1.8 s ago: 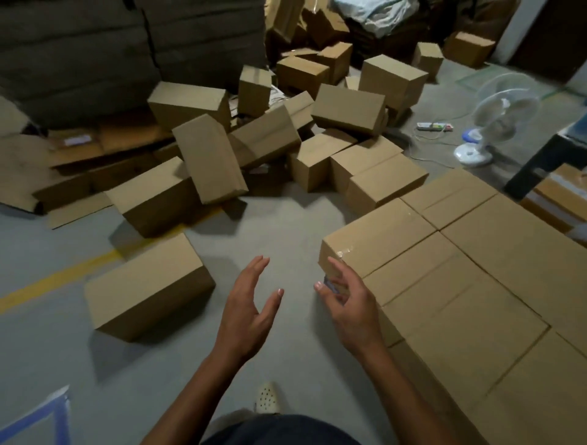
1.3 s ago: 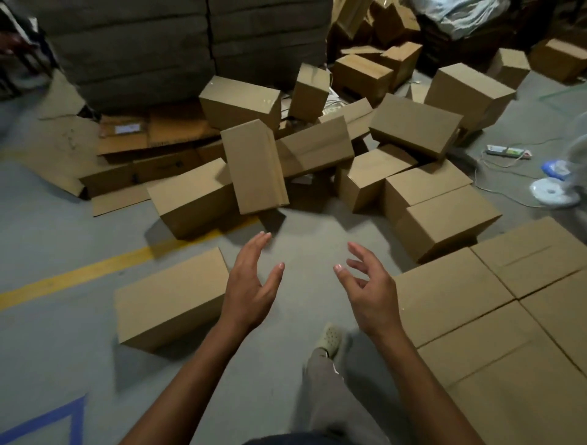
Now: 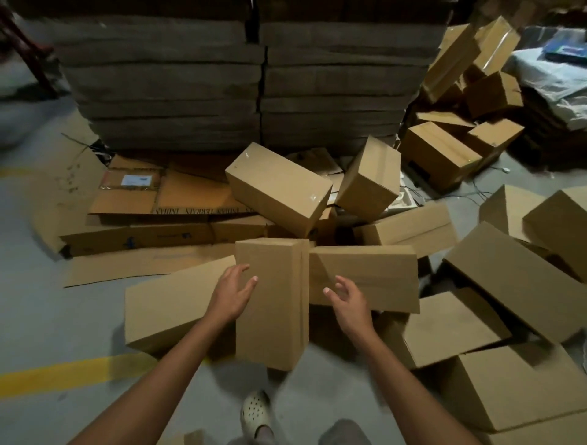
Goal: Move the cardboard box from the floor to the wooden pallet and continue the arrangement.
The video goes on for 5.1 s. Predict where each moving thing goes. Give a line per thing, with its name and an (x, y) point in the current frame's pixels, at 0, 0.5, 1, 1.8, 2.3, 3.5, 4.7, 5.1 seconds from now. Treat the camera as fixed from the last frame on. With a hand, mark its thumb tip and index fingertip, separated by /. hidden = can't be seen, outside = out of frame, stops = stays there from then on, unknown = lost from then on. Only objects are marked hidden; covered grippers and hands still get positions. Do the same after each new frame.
brown cardboard box: (271, 301) (271, 301) (273, 288) (306, 262) (396, 219) hidden hidden hidden
left hand: (256, 275)/(249, 263) (241, 222)/(244, 229) (248, 227)/(240, 232) (270, 208)/(277, 210) (370, 133)/(373, 136) unknown
right hand: (326, 287)/(337, 273) (320, 230)/(325, 228) (298, 231)/(299, 237) (334, 253)/(322, 264) (480, 206)/(468, 230) unknown

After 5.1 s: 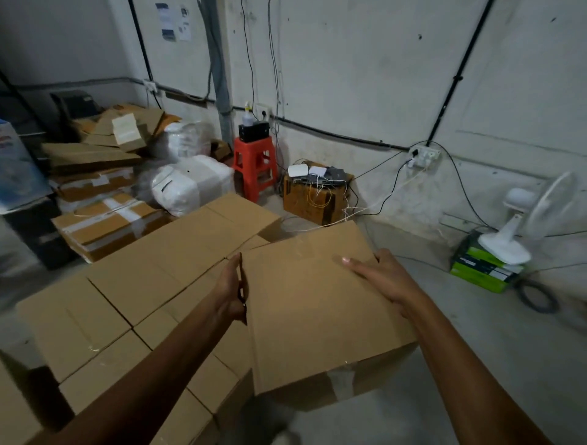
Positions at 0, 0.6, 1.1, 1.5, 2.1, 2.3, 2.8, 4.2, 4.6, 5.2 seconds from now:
brown cardboard box: (326, 312) (364, 230) (371, 192) (361, 193) (336, 215) (332, 224) (319, 244) (301, 245) (302, 244) (315, 232)
left hand: (243, 250)/(257, 278) (317, 207)/(309, 211) (350, 188)/(350, 190) (355, 190)/(350, 187) (325, 212)/(329, 212) (324, 222)/(327, 222) (324, 256)/(325, 255) (313, 279)/(314, 275) (314, 274)/(317, 275) (342, 186)/(322, 188)
right hand: (342, 256)/(363, 258) (380, 174)/(381, 177) (394, 155)/(386, 171) (381, 170)/(379, 173) (350, 194)/(349, 198) (347, 206)/(345, 209) (349, 237)/(344, 236) (336, 250)/(332, 249) (334, 246)/(333, 246) (346, 181)/(339, 175)

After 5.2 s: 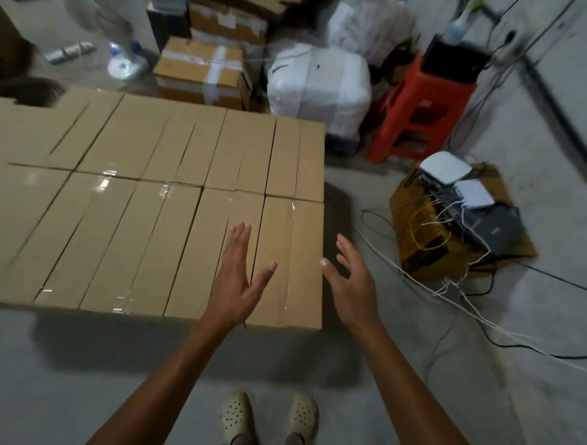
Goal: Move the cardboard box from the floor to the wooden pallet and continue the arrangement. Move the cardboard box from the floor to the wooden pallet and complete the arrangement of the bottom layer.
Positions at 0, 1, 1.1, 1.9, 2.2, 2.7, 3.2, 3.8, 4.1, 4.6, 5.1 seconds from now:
left hand: (273, 261)/(246, 221) outside unknown
right hand: (323, 259)/(342, 233) outside outside unknown

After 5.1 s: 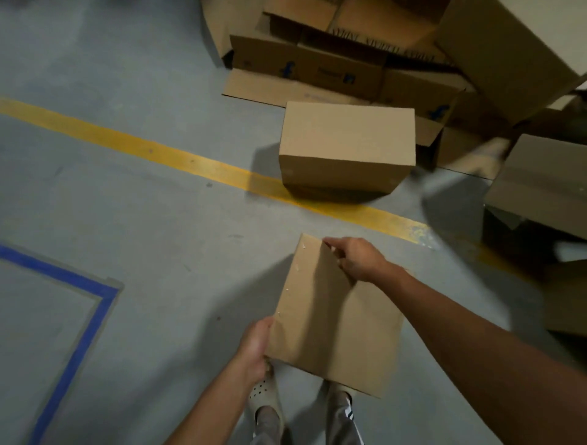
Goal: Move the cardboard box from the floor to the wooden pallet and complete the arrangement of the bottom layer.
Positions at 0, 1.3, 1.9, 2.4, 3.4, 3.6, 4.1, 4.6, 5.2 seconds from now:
brown cardboard box: (338, 317) (405, 329) hidden hidden hidden outside outside outside outside
left hand: (274, 315)/(285, 324) (397, 251)/(391, 267) unknown
right hand: (343, 259)/(323, 241) (574, 337)/(539, 348) unknown

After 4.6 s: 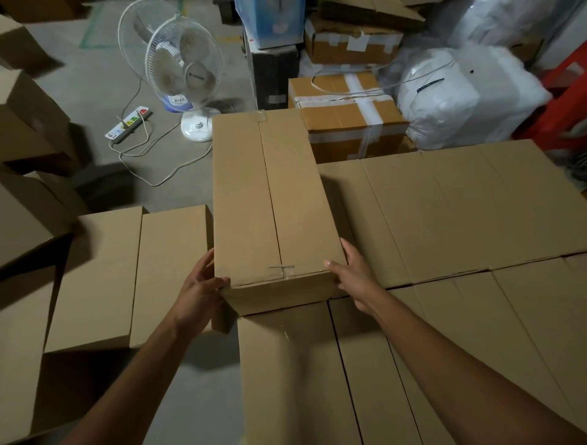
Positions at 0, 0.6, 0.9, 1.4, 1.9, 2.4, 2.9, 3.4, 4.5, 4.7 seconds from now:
left hand: (227, 282)/(224, 249) (224, 272)/(229, 251) (201, 237)/(200, 224) unknown
right hand: (324, 262)/(340, 237) (318, 265)/(339, 244) (313, 239)/(330, 220) unknown

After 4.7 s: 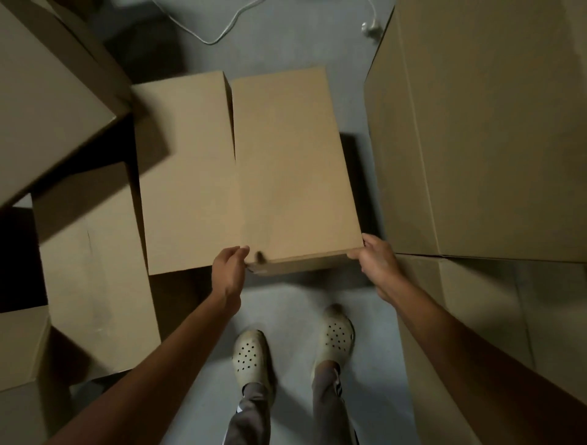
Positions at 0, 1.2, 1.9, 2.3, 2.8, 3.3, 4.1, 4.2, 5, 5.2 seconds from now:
brown cardboard box: (293, 170) hidden hidden hidden hidden hidden hidden hidden outside outside

